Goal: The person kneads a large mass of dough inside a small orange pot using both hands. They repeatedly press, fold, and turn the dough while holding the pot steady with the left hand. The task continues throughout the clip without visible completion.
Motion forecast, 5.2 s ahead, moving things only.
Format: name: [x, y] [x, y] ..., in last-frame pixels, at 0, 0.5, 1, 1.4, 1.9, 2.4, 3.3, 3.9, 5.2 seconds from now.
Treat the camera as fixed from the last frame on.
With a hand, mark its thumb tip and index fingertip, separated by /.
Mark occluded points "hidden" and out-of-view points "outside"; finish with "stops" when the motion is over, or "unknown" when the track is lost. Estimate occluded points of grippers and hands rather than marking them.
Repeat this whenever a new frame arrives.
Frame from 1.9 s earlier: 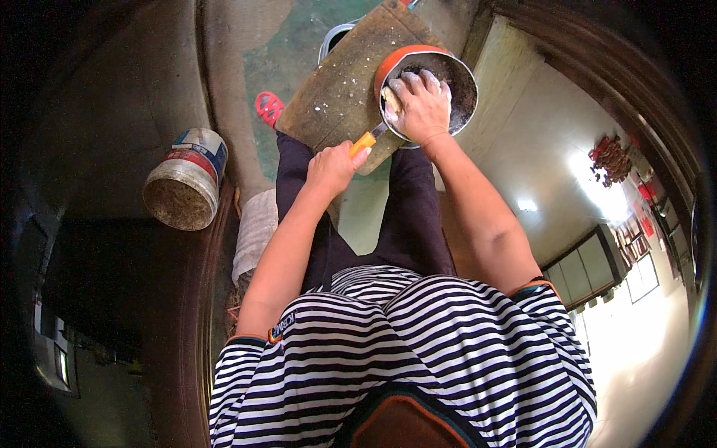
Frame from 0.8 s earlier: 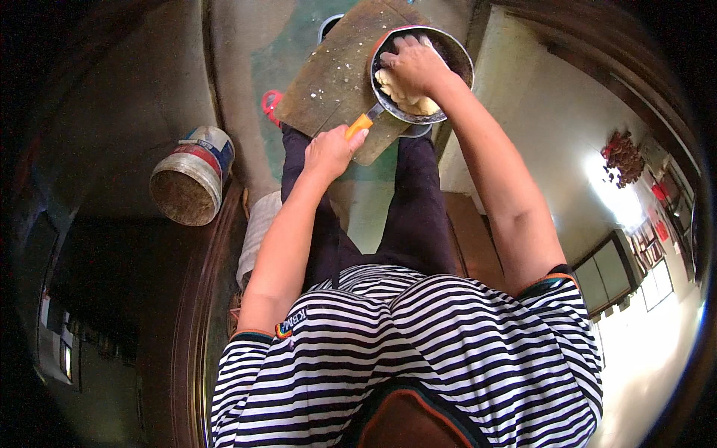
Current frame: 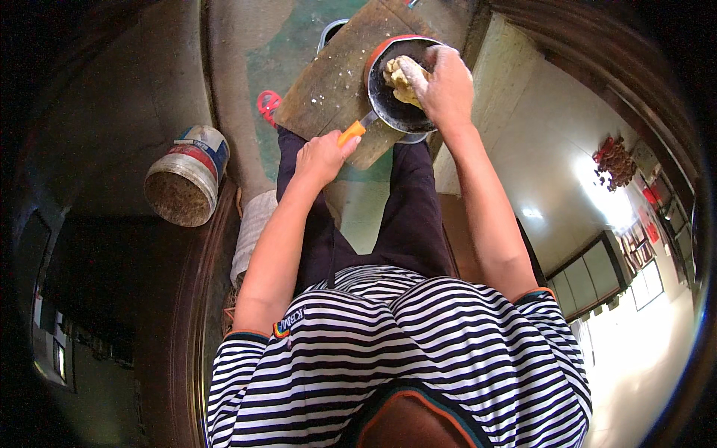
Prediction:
pale yellow dough: [409, 81] [418, 93] [422, 91] [401, 84] [401, 89] [411, 82] [403, 80] [416, 89] [407, 89]
right hand: [401, 70]/[425, 62] [385, 81]/[386, 67] [377, 78]/[382, 66] [397, 74]/[420, 54] [407, 97]/[425, 68] [424, 96]/[428, 65] [402, 76]/[415, 66] [389, 69]/[404, 59] [412, 93]/[408, 59]

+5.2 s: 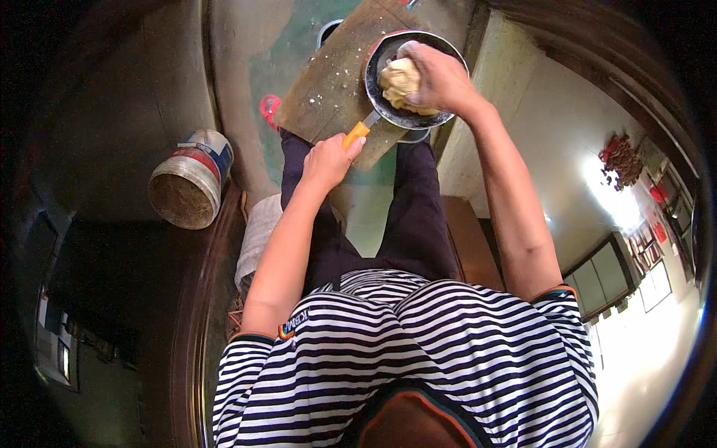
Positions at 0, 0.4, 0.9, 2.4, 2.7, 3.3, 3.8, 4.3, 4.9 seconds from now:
right hand: [409, 89]/[403, 55] [409, 88]/[415, 62] [393, 83]/[393, 59] [393, 88]/[402, 69] [397, 79]/[391, 66] [392, 79]/[394, 71] [390, 71]/[391, 64] [407, 54]/[443, 58] [409, 101]/[437, 78]

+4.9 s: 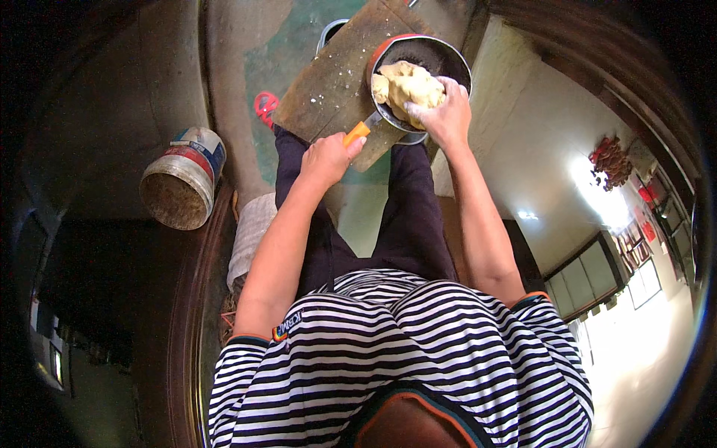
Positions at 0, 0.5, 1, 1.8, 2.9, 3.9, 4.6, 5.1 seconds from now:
pale yellow dough: [408, 91] [422, 87] [411, 81] [422, 89] [421, 81] [416, 85] [424, 96] [400, 97]
right hand: [411, 104]/[439, 82] [414, 89]/[446, 72] [401, 78]/[416, 58] [394, 68]/[405, 57] [421, 106]/[443, 72] [389, 85]/[396, 59] [419, 93]/[434, 67] [392, 111]/[408, 85]

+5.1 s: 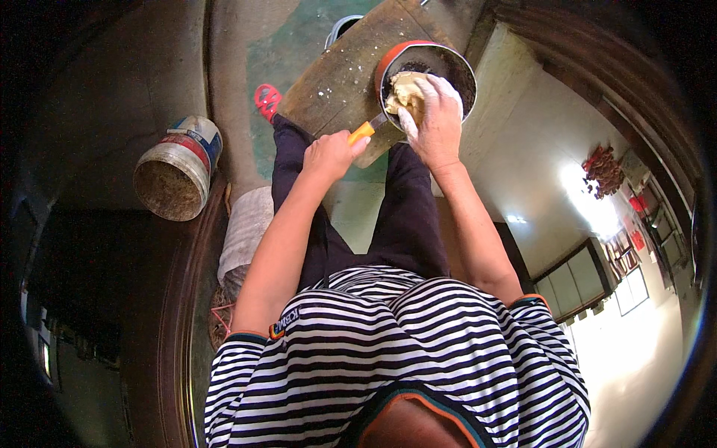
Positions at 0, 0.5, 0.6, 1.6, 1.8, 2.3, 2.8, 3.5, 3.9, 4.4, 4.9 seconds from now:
pale yellow dough: [409, 96] [410, 99] [409, 98] [420, 65] [421, 66] [431, 67] [423, 66] [413, 74] [435, 92] [438, 87] [419, 98]
right hand: [401, 109]/[420, 84] [398, 93]/[400, 73] [396, 91]/[399, 73] [417, 79]/[428, 53] [428, 85]/[434, 60] [412, 114]/[408, 109] [442, 80]/[447, 60] [408, 78]/[421, 61] [394, 82]/[401, 61] [392, 70]/[402, 59] [413, 104]/[409, 74]

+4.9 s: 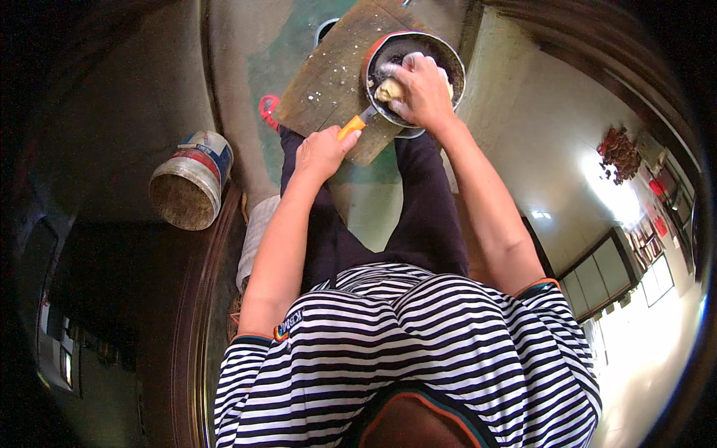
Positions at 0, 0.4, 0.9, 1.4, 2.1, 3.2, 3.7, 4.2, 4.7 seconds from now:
right hand: [399, 96]/[389, 67] [412, 102]/[416, 71] [381, 83]/[387, 54] [389, 90]/[388, 73] [380, 77]/[383, 57] [390, 97]/[397, 80] [397, 85]/[400, 69] [392, 79]/[396, 67] [408, 90]/[407, 71]

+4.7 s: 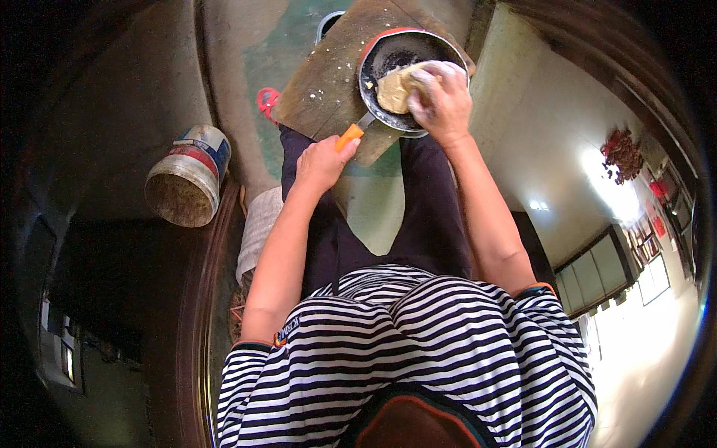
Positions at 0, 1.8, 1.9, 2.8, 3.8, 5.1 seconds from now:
pale yellow dough: [402, 88] [430, 93] [430, 93] [430, 93] [399, 79] [413, 72]
right hand: [415, 93]/[415, 74] [389, 86]/[389, 81] [392, 83]/[393, 77] [389, 59]/[392, 53] [405, 93]/[410, 63] [370, 61]/[377, 50]

